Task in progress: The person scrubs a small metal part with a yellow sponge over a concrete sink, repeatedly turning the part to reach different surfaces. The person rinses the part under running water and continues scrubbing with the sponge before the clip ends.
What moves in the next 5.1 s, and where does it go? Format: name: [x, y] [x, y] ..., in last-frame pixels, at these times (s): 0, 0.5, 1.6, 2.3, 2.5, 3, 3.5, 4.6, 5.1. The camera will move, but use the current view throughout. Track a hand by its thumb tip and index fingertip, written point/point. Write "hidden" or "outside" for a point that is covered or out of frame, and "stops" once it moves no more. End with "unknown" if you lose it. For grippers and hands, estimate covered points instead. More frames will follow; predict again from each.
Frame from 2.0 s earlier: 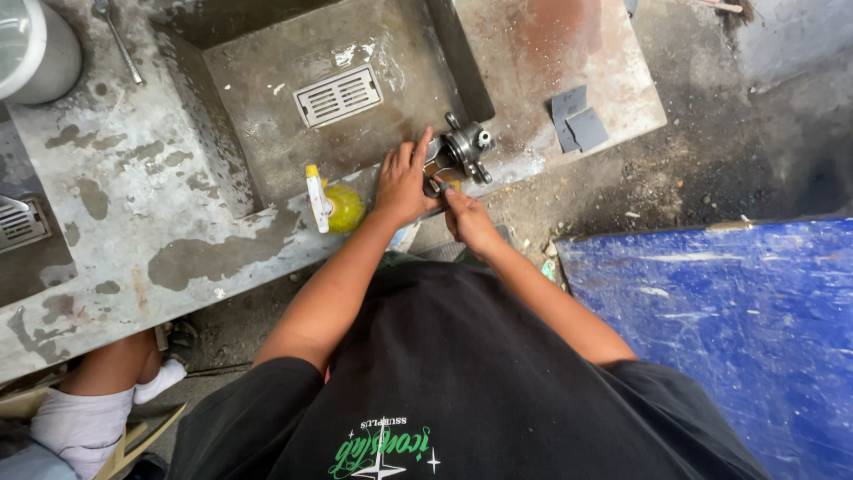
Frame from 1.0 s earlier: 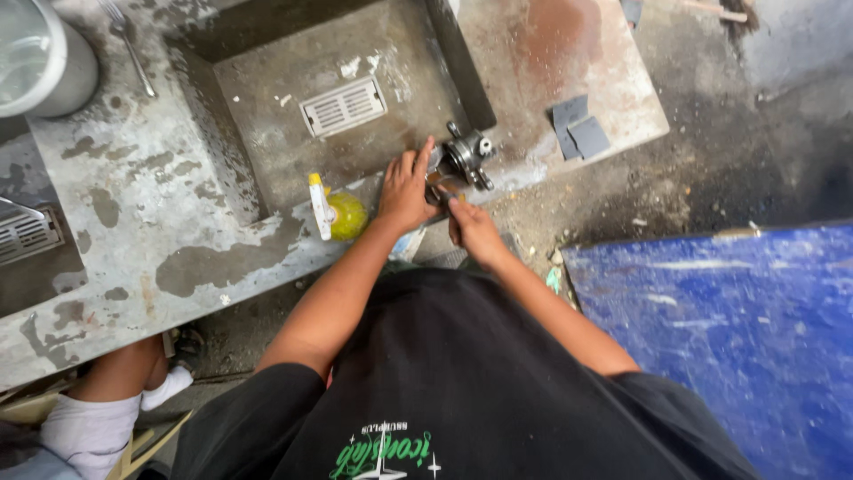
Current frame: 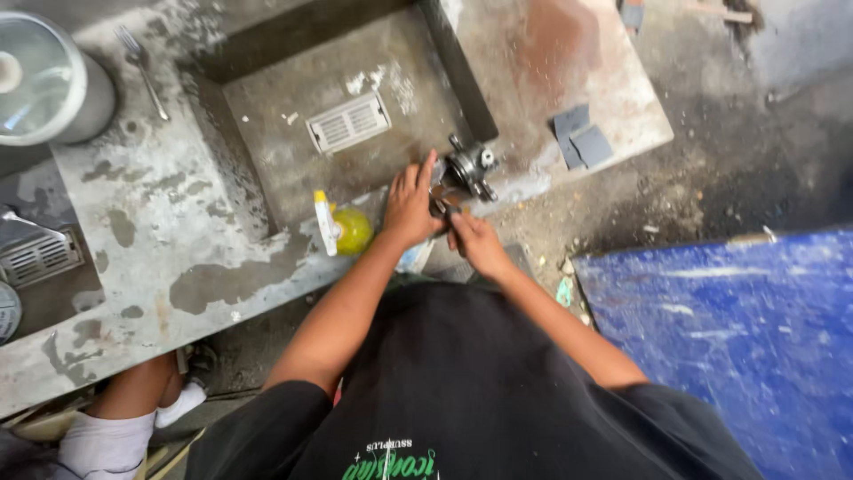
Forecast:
worn yellow scrubbing pad: [453, 211] [458, 212] [458, 216] [455, 214] [458, 215] [453, 217] [501, 203] [428, 199] [441, 216]
left hand: [444, 221]/[431, 151] [445, 221]/[431, 150] [445, 222]/[430, 152] [444, 224]/[429, 154] [443, 225]/[429, 155] [446, 219]/[429, 153] [475, 231]/[420, 165] [424, 195]/[422, 191] [441, 208]/[432, 205]
right hand: [459, 215]/[455, 243] [456, 217]/[456, 240] [457, 213]/[456, 235] [455, 213]/[456, 238] [456, 215]/[455, 240] [456, 212]/[455, 236] [524, 195]/[498, 192] [462, 192]/[492, 150] [476, 189]/[475, 145]

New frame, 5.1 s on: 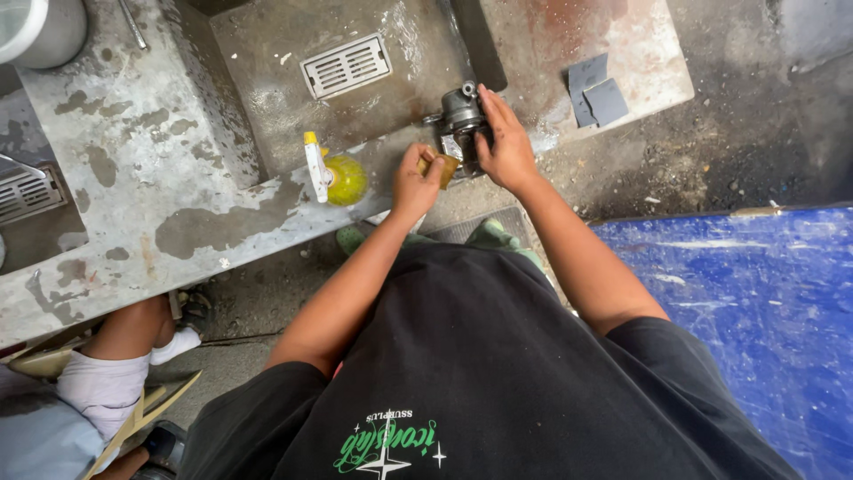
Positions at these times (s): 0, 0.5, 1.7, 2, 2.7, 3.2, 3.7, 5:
dark metal machine part: [461, 127] [462, 126] [454, 111] [453, 112] [458, 114] [457, 115] [456, 114] [446, 118]
left hand: [441, 158]/[432, 154] [452, 175]/[449, 168] [447, 153]/[440, 171] [441, 153]/[436, 170] [452, 157]/[444, 170] [452, 159]/[449, 173] [450, 157]/[446, 168] [430, 163]/[421, 184]
right hand: [480, 137]/[483, 85] [471, 118]/[480, 79] [445, 106]/[469, 65] [446, 101]/[469, 59] [461, 98]/[473, 68] [453, 101]/[470, 67] [453, 100]/[471, 65] [443, 101]/[461, 68]

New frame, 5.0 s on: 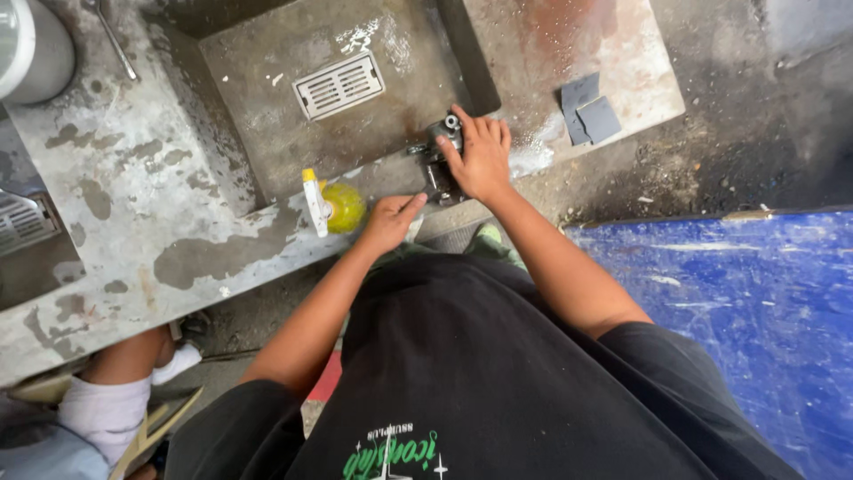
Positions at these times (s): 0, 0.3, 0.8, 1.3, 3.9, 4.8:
dark metal machine part: [444, 156] [447, 156] [445, 158] [443, 155] outside outside
worn yellow scrubbing pad: hidden [427, 173] [423, 165] [418, 157] [401, 112] [401, 112]
left hand: [428, 197]/[421, 216] [432, 184]/[431, 174] [437, 192]/[438, 188] [425, 188]/[416, 162] outside outside
right hand: [440, 140]/[457, 107] [450, 140]/[458, 111] [453, 138]/[458, 111] [425, 161]/[459, 106] outside outside

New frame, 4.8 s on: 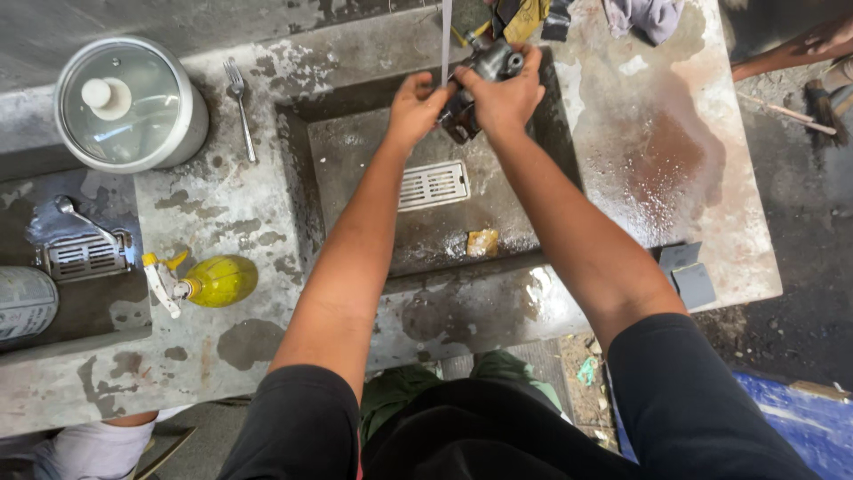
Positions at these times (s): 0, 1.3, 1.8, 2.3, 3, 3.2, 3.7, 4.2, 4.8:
dark metal machine part: [480, 88] [505, 62] [512, 74] [508, 79] [430, 87] [419, 104] [432, 147] [413, 196] [451, 254]
left hand: [452, 77]/[438, 73] [458, 82]/[473, 72] [499, 59]/[473, 52] [481, 89]/[468, 90] [420, 94]/[418, 91] [410, 107]/[410, 104] [424, 154]/[429, 149] [404, 207]/[405, 207] [436, 259]/[431, 259]
right hand: [456, 71]/[512, 48] [485, 70]/[537, 24] [514, 47]/[557, 52] [510, 52]/[552, 50] [464, 41]/[443, 57] [447, 49]/[450, 65] outside outside [560, 261]/[569, 249]

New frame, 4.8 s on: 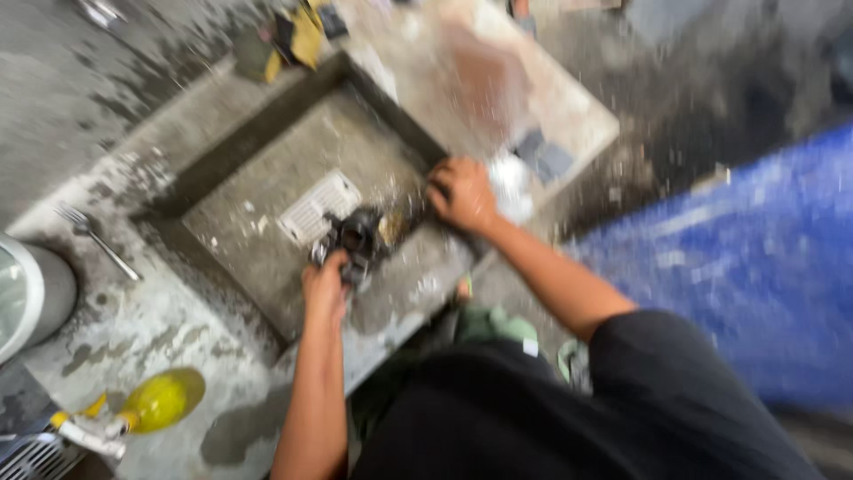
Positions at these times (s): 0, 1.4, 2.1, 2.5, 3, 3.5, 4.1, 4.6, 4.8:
dark metal machine part: [352, 243] [470, 236] [463, 241] [465, 249] [449, 248] [445, 237] [444, 240] stops
gray and yellow sanding pad: [552, 160] [489, 194] [417, 250] [428, 253] [441, 258] [445, 265] [440, 267] [432, 261] [447, 269]
left hand: [341, 254]/[339, 257] [439, 249]/[426, 234] [428, 261]/[419, 260] [444, 250]/[442, 243] [438, 280]/[426, 238] [450, 279]/[412, 221] [447, 281]/[416, 228] [449, 281]/[403, 230] [446, 281]/[404, 240]
right hand: [431, 194]/[432, 181] [499, 190]/[504, 180] [461, 220]/[460, 212] [467, 247]/[455, 221] [466, 275]/[448, 261] [460, 281]/[442, 260] stops

